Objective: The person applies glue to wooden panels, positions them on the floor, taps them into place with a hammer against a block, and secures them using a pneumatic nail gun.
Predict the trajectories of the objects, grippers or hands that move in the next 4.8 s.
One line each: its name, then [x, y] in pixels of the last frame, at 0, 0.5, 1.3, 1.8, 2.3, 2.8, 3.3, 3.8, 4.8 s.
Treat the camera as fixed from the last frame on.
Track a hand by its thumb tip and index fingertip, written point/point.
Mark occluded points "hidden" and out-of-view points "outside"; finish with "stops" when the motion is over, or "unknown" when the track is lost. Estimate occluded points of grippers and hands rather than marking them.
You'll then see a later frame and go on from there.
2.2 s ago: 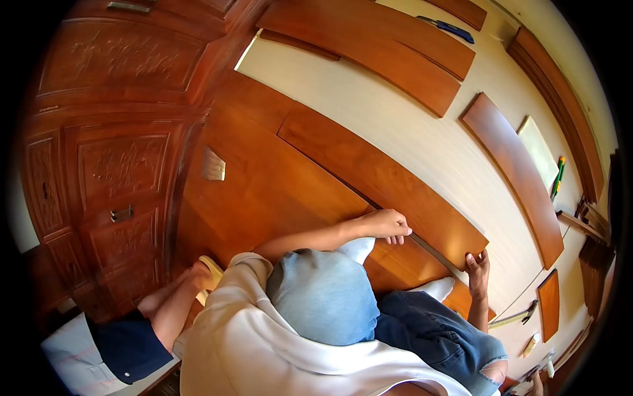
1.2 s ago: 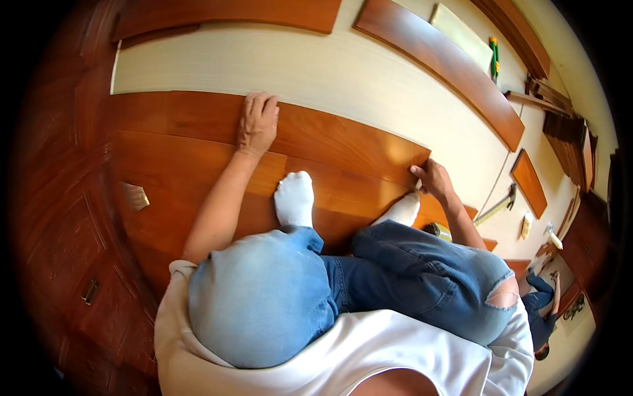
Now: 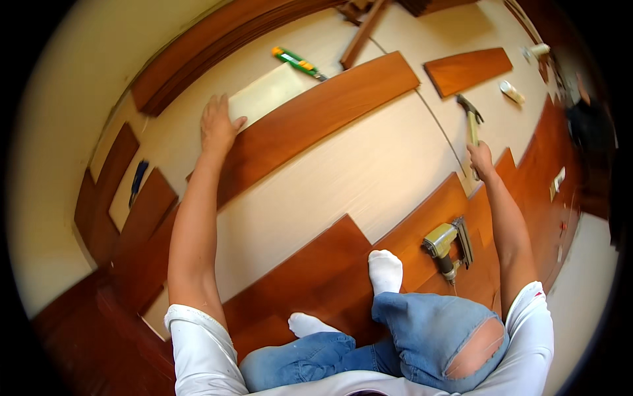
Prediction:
white tapping block: [262, 96] [259, 96] [233, 266] [244, 266] [243, 263] [248, 260] [248, 259] [243, 267] [243, 267]
claw hammer: [473, 131] [451, 188] [313, 174] [261, 186] [242, 223] [245, 224] [242, 226] [282, 200] [205, 274]
left hand: [235, 119]/[219, 97] [233, 104]/[224, 92] [219, 259]/[216, 253] [239, 265]/[213, 258] [243, 265]/[211, 258] [245, 264]/[216, 258] [245, 263]/[216, 257] [233, 279]/[211, 274] [240, 304]/[222, 298]
right hand: [467, 146]/[469, 149] [449, 211]/[450, 207] [322, 180]/[327, 176] [282, 184]/[286, 174] [270, 208]/[267, 201] [271, 211]/[268, 203] [271, 214]/[268, 206] [304, 198]/[299, 185] [217, 265]/[213, 252]

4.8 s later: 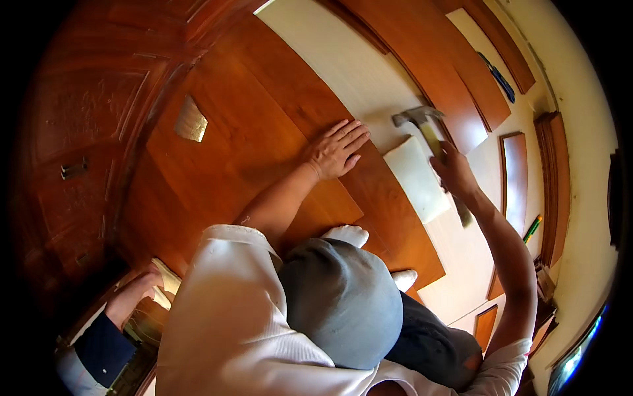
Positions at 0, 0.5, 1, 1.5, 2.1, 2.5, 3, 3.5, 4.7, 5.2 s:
claw hammer: [435, 148] [390, 114] [473, 199] [472, 202] [471, 204] [484, 263] [452, 298] [443, 297] [493, 258] [493, 258]
pneumatic nail gun: [409, 328] [409, 328] [409, 328] [409, 328] [409, 328] [409, 328] hidden hidden hidden [384, 329]
left hand: [358, 155]/[369, 133] [359, 154]/[370, 133] [357, 150]/[370, 132] [353, 147]/[368, 131] [353, 145]/[366, 129] [351, 143]/[364, 127] [353, 149]/[365, 131] [352, 150]/[365, 132] [317, 99]/[304, 76] [308, 91]/[296, 69]
right hand: [434, 158]/[438, 150] [388, 123]/[393, 118] [467, 211]/[474, 198] [466, 214]/[471, 204] [464, 215]/[469, 206] [460, 261]/[462, 261] [418, 310]/[419, 311] [419, 303]/[418, 305] [410, 318]/[409, 321] [368, 325]/[371, 331]

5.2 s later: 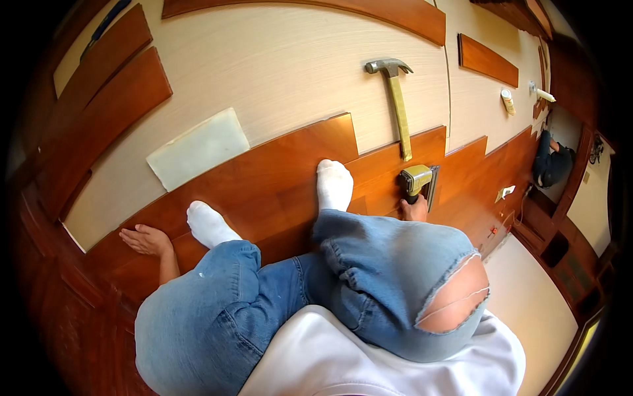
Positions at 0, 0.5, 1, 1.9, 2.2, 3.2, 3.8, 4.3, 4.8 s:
white tapping block: [199, 149] [199, 149] [195, 140] [177, 144] [177, 144] [177, 144] [183, 146] [189, 146] [223, 109]
pneumatic nail gun: [418, 184] [414, 162] [288, 99] [279, 103] [287, 100] [346, 91] [313, 79] [320, 94] [304, 86]
left hand: [136, 224]/[121, 229] [185, 174]/[165, 151] [197, 158]/[180, 130] [302, 56]/[316, 60] [309, 53]/[324, 59] [356, 47]/[365, 51] [197, 160]/[174, 147] [223, 146]/[208, 126] [168, 182]/[163, 162]
right hand: [403, 200]/[414, 197] [420, 176]/[423, 175] [338, 103]/[331, 112] [323, 111]/[326, 121] [331, 108]/[334, 120] [375, 99]/[376, 106] [372, 79]/[378, 83] [371, 63]/[383, 73] [355, 76]/[362, 78]

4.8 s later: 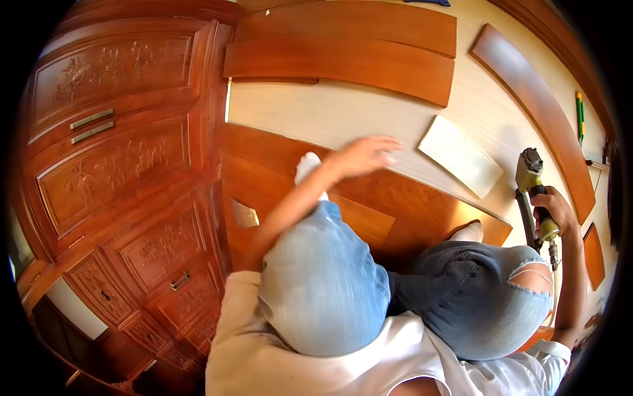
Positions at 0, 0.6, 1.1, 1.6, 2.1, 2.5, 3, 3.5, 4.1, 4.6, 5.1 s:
long reddish wooden floor plank: [341, 61] [341, 61] [341, 61] [341, 61] [341, 61] [341, 61] [341, 61] [341, 61] [351, 64] [340, 89] [345, 124]
pneumatic nail gun: [534, 193] [490, 173] [338, 126] [339, 129] [350, 134] [378, 142] [407, 153] [417, 154] [479, 255] [469, 270] [457, 269]
left hand: [387, 153]/[391, 137] [344, 91]/[352, 88] [366, 79]/[381, 99] [363, 92]/[372, 104] [373, 95]/[385, 106] [399, 104]/[409, 115] [424, 112]/[434, 123] [433, 115]/[443, 127] [336, 80]/[344, 40] [314, 107]/[330, 60] [298, 137]/[322, 96]
right hand: [536, 201]/[537, 204] [504, 195]/[507, 203] [353, 132]/[352, 141] [346, 132]/[347, 140] [360, 137]/[362, 147] [387, 146]/[387, 156] [415, 157]/[415, 166] [425, 163]/[424, 176] [462, 285]/[498, 258] [442, 306]/[467, 308] [436, 292]/[458, 297]

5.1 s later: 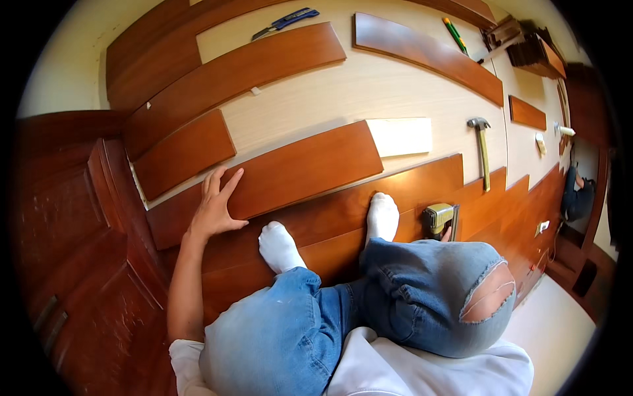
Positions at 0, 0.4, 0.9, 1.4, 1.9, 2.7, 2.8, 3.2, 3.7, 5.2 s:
long reddish wooden floor plank: [272, 181] [269, 185] [266, 181] [257, 188] [253, 191] [246, 193] [246, 193] [248, 194] [254, 193] [264, 191]
short wooden plank: [185, 153] [185, 153] [185, 153] [185, 153] [185, 153] [185, 153] [185, 153] [185, 153] [185, 153] [180, 99]
white tapping block: [400, 137] [400, 137] [419, 113] [444, 118] stops
left hand: [243, 223]/[242, 169] [243, 221]/[244, 175] [252, 208]/[248, 169] [257, 192]/[246, 170] [253, 187]/[243, 171] [231, 188]/[219, 175] [208, 190]/[198, 183] [199, 191]/[196, 189] [197, 192]/[193, 188] [157, 122]/[159, 121]
right hand: [438, 249]/[456, 237] [437, 206]/[456, 192] [426, 132]/[431, 105] [373, 158]/[380, 158] [372, 159]/[379, 162] [378, 149]/[381, 143] [362, 147]/[360, 134] [321, 157]/[318, 145] [320, 160]/[313, 148] [475, 146]/[482, 140]

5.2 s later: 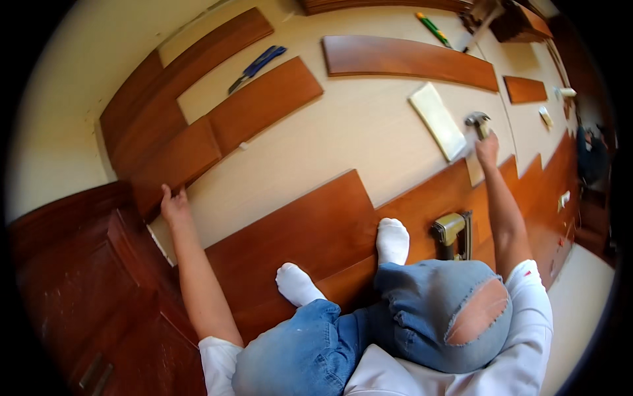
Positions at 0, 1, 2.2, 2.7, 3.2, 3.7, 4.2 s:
claw hammer: [483, 137] [427, 124] [220, 221] [286, 180] [394, 142] [415, 181] [420, 178]
left hand: [161, 186]/[164, 183] [175, 188]/[179, 182] [228, 271]/[218, 260] [228, 271]/[220, 260] [223, 274]/[216, 261] [223, 278]/[214, 265] [228, 272]/[218, 261]
right hand: [476, 139]/[482, 129] [417, 127]/[431, 124] [252, 190]/[248, 181] [313, 162]/[303, 153] [398, 150]/[396, 134] [418, 183]/[410, 175] [426, 175]/[414, 173]

